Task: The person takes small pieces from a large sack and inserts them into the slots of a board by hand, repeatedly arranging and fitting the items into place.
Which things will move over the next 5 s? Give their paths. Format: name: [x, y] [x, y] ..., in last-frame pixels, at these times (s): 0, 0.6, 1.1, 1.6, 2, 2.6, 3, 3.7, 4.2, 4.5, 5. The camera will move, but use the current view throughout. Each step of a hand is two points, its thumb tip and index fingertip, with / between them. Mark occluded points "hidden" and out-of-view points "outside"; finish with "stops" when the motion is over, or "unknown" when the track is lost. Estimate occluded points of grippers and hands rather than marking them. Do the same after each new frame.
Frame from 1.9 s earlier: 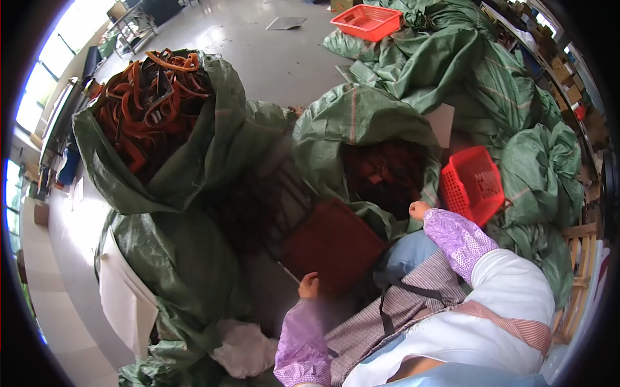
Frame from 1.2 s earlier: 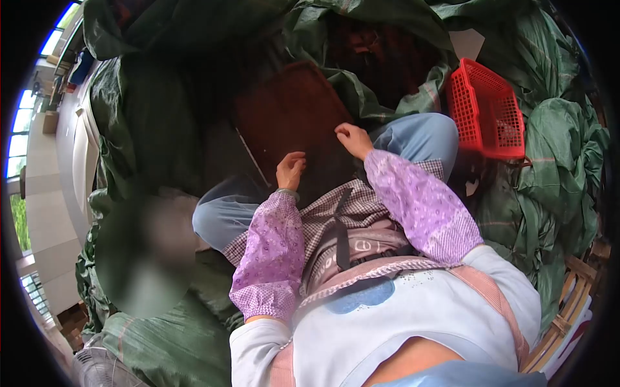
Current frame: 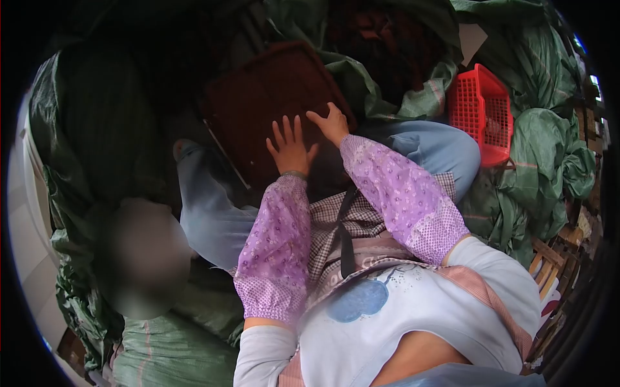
small stack of brown leather pieces: hidden hidden hidden hidden hidden [301, 125] [306, 129] [294, 103] [322, 83] [399, 34] hidden
right hand: [308, 114]/[330, 105] [314, 122]/[331, 110] [324, 118]/[337, 114] [361, 61]/[361, 58] [328, 133]/[332, 124] [291, 130]/[309, 114] [316, 116]/[333, 116] [283, 114]/[299, 99] [318, 78]/[326, 74] [411, 28]/[416, 40] [306, 144]/[314, 133]

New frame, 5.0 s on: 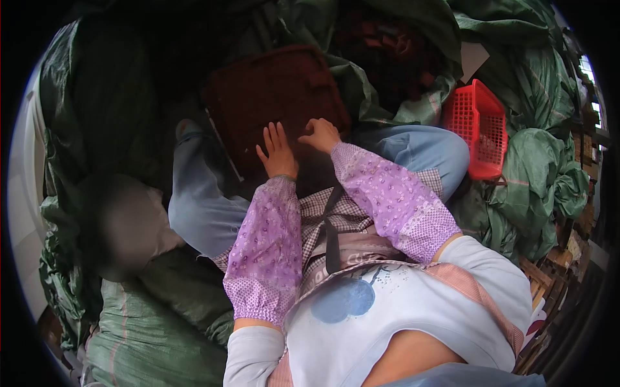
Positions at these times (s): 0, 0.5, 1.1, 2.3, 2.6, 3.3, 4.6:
small stack of brown leather pieces: [302, 129] [310, 114] [301, 118] hidden hidden hidden hidden
left hand: [288, 159]/[278, 125] [293, 156]/[280, 123] [290, 128]/[283, 122] [238, 117]/[220, 115] [232, 111]/[209, 102] [248, 98]/[237, 83] [292, 95]/[275, 88]
right hand: [301, 139]/[310, 130] [310, 106]/[309, 104] [305, 112]/[306, 111] [297, 59]/[308, 56] [242, 79]/[266, 71] [269, 71]/[288, 74] [308, 78]/[305, 77]

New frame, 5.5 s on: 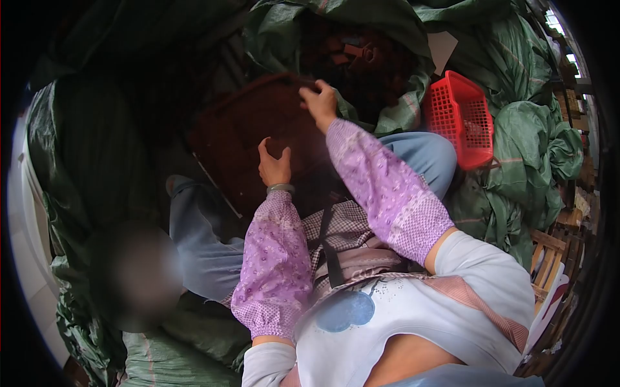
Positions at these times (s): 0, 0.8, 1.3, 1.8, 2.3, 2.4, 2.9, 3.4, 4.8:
small stack of brown leather pieces: [276, 145] [299, 135] hidden hidden hidden hidden hidden hidden hidden
left hand: [289, 147]/[270, 136] [313, 152]/[282, 133] [345, 62]/[302, 35] [245, 171]/[221, 160] [240, 163]/[220, 167] [242, 162]/[225, 166] [247, 178]/[219, 187] [256, 182]/[224, 185] [265, 153]/[249, 147]
right hand: [301, 89]/[307, 84] [307, 131]/[311, 117] [408, 50]/[396, 59] [254, 152]/[268, 137] [253, 149]/[260, 139] [256, 137]/[265, 128] [265, 149]/[272, 139] [261, 158]/[261, 150] [279, 133]/[274, 132]

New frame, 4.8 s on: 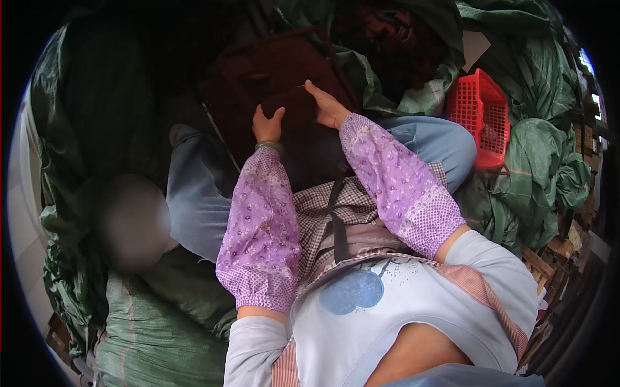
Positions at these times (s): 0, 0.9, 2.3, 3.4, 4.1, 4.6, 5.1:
thick bundle of brown leather pieces: [295, 104] [290, 101] [294, 106] [345, 62] hidden hidden hidden
flat brown leather piece: hidden hidden hidden hidden hidden [275, 153] [291, 155]
left hand: [284, 109]/[267, 101] [286, 121]/[276, 95] [275, 119]/[270, 102] [271, 127]/[263, 110] [268, 127]/[264, 107] [281, 153]/[245, 166] [285, 159]/[268, 162]
right hand: [303, 90]/[297, 89] [294, 105]/[292, 92] [301, 104]/[302, 95] [341, 57]/[352, 49] [272, 129]/[271, 113] [284, 102]/[290, 95] [387, 37]/[387, 39]

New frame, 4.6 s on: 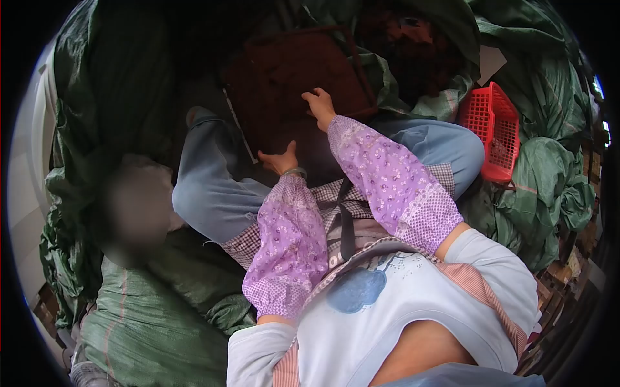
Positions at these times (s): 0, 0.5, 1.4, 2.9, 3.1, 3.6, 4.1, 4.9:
flat brown leather piece: [289, 142] [304, 146] [324, 138] [326, 100] [324, 97] [362, 90] hidden hidden
left hand: [295, 143]/[258, 152] [298, 149]/[281, 151] [323, 140]/[313, 129] [320, 110]/[313, 109] [319, 109]/[313, 108] [318, 107]/[313, 103] [346, 110]/[336, 90] [291, 99]/[283, 87]
right hand: [303, 94]/[309, 89] [406, 41]/[406, 43] [329, 117]/[335, 113] [338, 90]/[341, 91] [332, 87]/[340, 83] [358, 88]/[358, 78] [367, 93]/[367, 86] [361, 227]/[353, 201]

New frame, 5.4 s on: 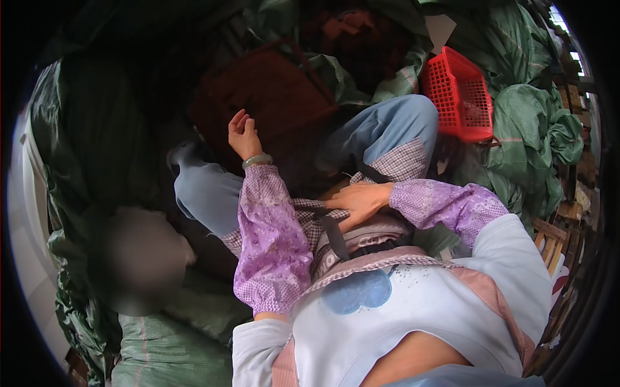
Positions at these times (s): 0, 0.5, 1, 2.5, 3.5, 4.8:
small stack of brown leather pieces: hidden hidden hidden [225, 88] [256, 77] hidden
left hand: [250, 119]/[242, 111] [260, 118]/[253, 110] [241, 123]/[224, 119] [225, 97]/[210, 94] [251, 91]/[232, 78] [244, 106]/[232, 104]
right hand: [340, 234]/[330, 206] [348, 236]/[338, 208] [349, 230]/[337, 203] [222, 91]/[234, 79] [255, 64]/[258, 63] [268, 67]/[268, 65]

